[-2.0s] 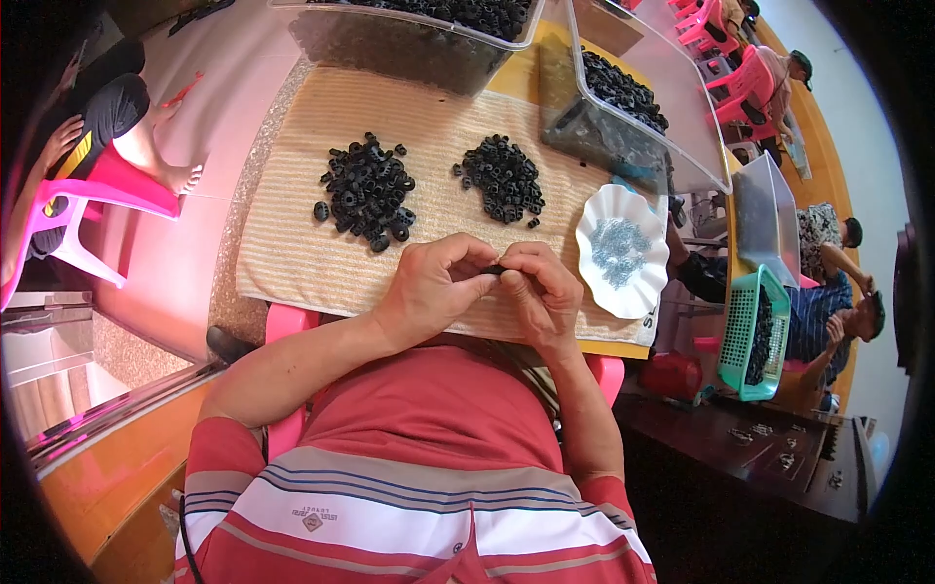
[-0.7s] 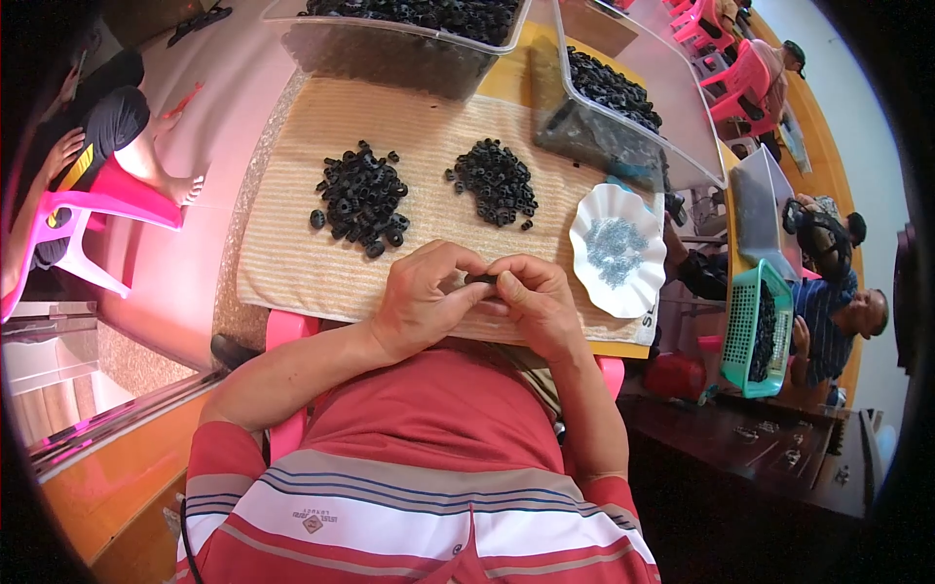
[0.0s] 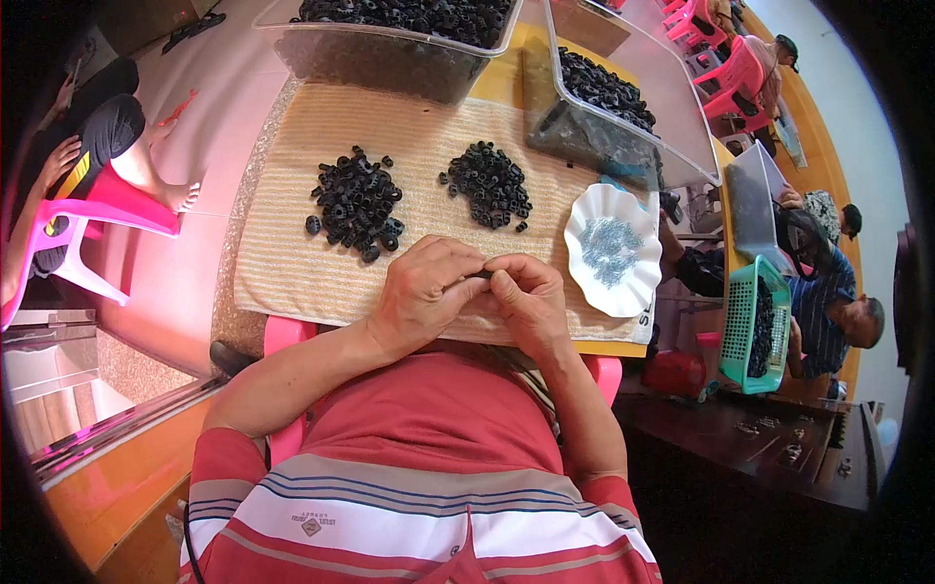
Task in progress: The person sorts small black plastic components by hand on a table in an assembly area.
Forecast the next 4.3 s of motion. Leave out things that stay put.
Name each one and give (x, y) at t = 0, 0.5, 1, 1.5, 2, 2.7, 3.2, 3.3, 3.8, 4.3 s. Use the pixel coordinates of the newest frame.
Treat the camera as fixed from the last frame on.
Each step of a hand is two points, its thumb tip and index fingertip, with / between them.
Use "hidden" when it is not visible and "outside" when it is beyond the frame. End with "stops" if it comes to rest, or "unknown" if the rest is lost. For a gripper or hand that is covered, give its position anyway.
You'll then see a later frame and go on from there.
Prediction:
black oval plastic housing: (479, 273) (482, 281) hidden hidden hidden (474, 265) (628, 91) hidden hidden hidden
left hand: (478, 282)/(481, 264) (479, 289)/(484, 270) (481, 295)/(484, 281) (479, 293)/(484, 280) (475, 289)/(483, 276) (480, 279)/(478, 257) (623, 113)/(631, 82) (616, 94)/(619, 67) (378, 193)/(380, 175) (392, 235)/(395, 225)
right hand: (493, 273)/(484, 264) (494, 278)/(483, 274) (491, 280)/(490, 275) (488, 279)/(495, 277) (489, 275)/(496, 277) (497, 257)/(482, 262) (471, 267)/(460, 271) stops

